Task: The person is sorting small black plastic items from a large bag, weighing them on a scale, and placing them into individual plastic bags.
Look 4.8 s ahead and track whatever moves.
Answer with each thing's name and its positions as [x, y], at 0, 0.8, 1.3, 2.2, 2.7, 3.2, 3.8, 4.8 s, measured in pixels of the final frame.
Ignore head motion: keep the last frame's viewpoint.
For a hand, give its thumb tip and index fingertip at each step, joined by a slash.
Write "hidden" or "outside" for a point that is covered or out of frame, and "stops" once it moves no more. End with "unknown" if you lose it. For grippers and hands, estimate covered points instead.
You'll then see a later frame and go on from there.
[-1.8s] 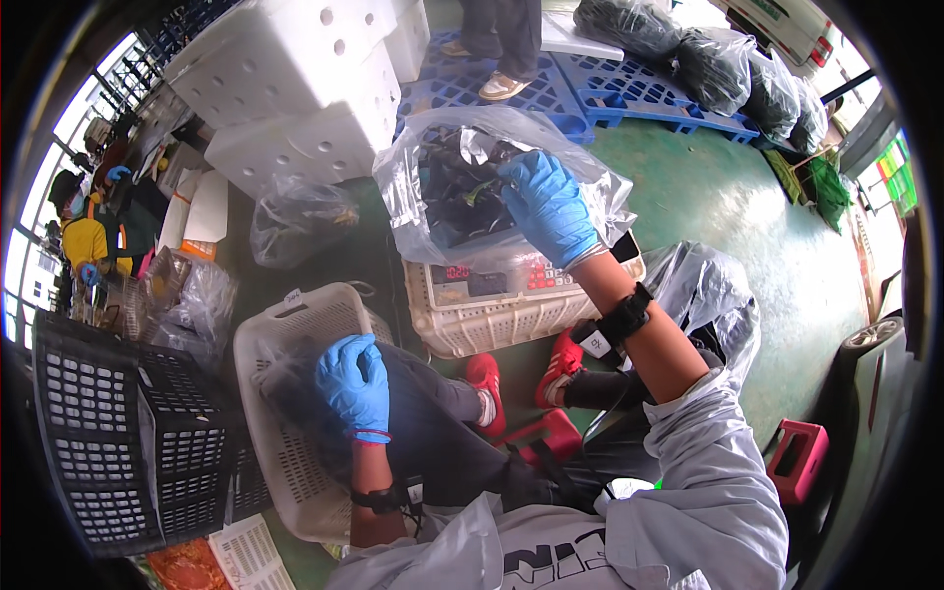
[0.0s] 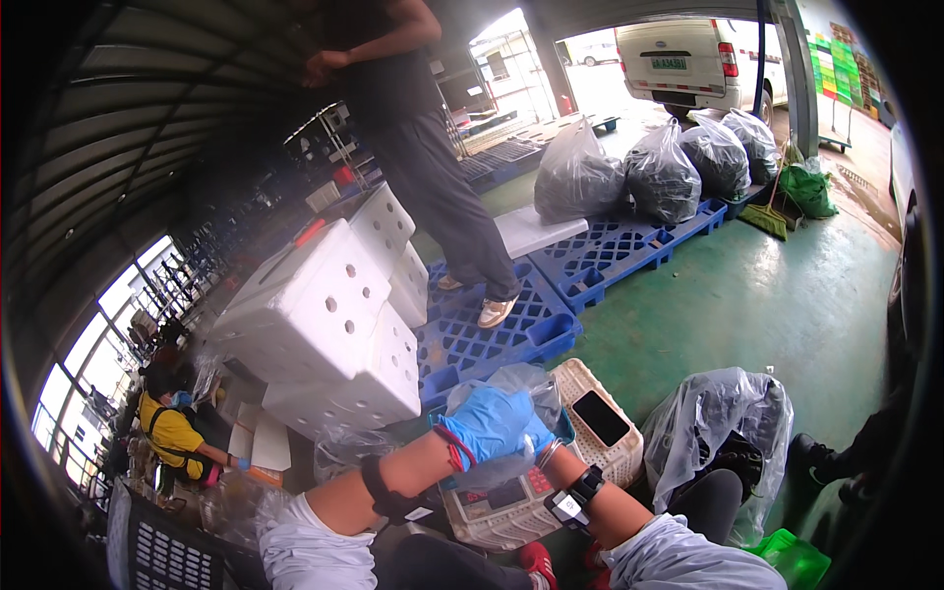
clear plastic bag filled with dark items: [509, 420] [498, 434] [511, 434] [508, 441] [409, 515] outside hidden hidden
left hand: [515, 417]/[513, 405] [468, 410]/[477, 411] [479, 405]/[489, 406] [462, 420]/[459, 419] [450, 460]/[442, 450] outside/[386, 588] [612, 554]/[621, 544] [569, 552]/[576, 547]
right hand: [495, 410]/[483, 399] [482, 444]/[474, 424] [505, 446]/[499, 439] [496, 452]/[501, 438] [398, 479]/[404, 482] [584, 458]/[572, 448] outside outside

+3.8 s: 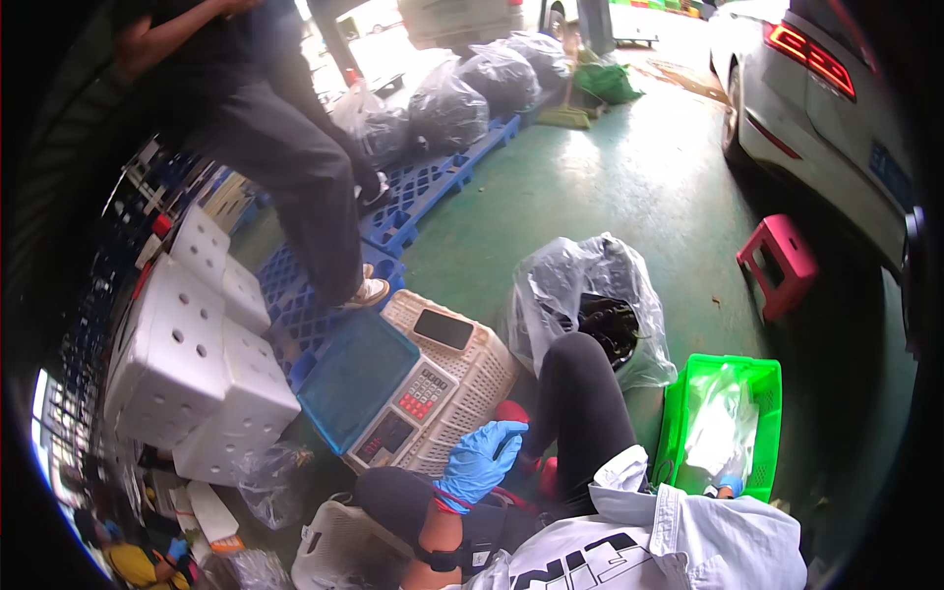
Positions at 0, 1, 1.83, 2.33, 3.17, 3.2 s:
empty clear plastic bag: hidden [721, 411] [740, 416] [617, 383] [512, 409] [512, 407]
left hand: [517, 436]/[520, 424] [485, 456]/[489, 449] [538, 419]/[545, 416] [547, 413]/[563, 421] [448, 411]/[462, 412] [450, 411]/[463, 413]
right hand: [734, 458]/[737, 461] [731, 416]/[735, 421] [791, 408]/[789, 412] [552, 472]/[554, 457] [592, 386]/[576, 380] [588, 388]/[572, 381]

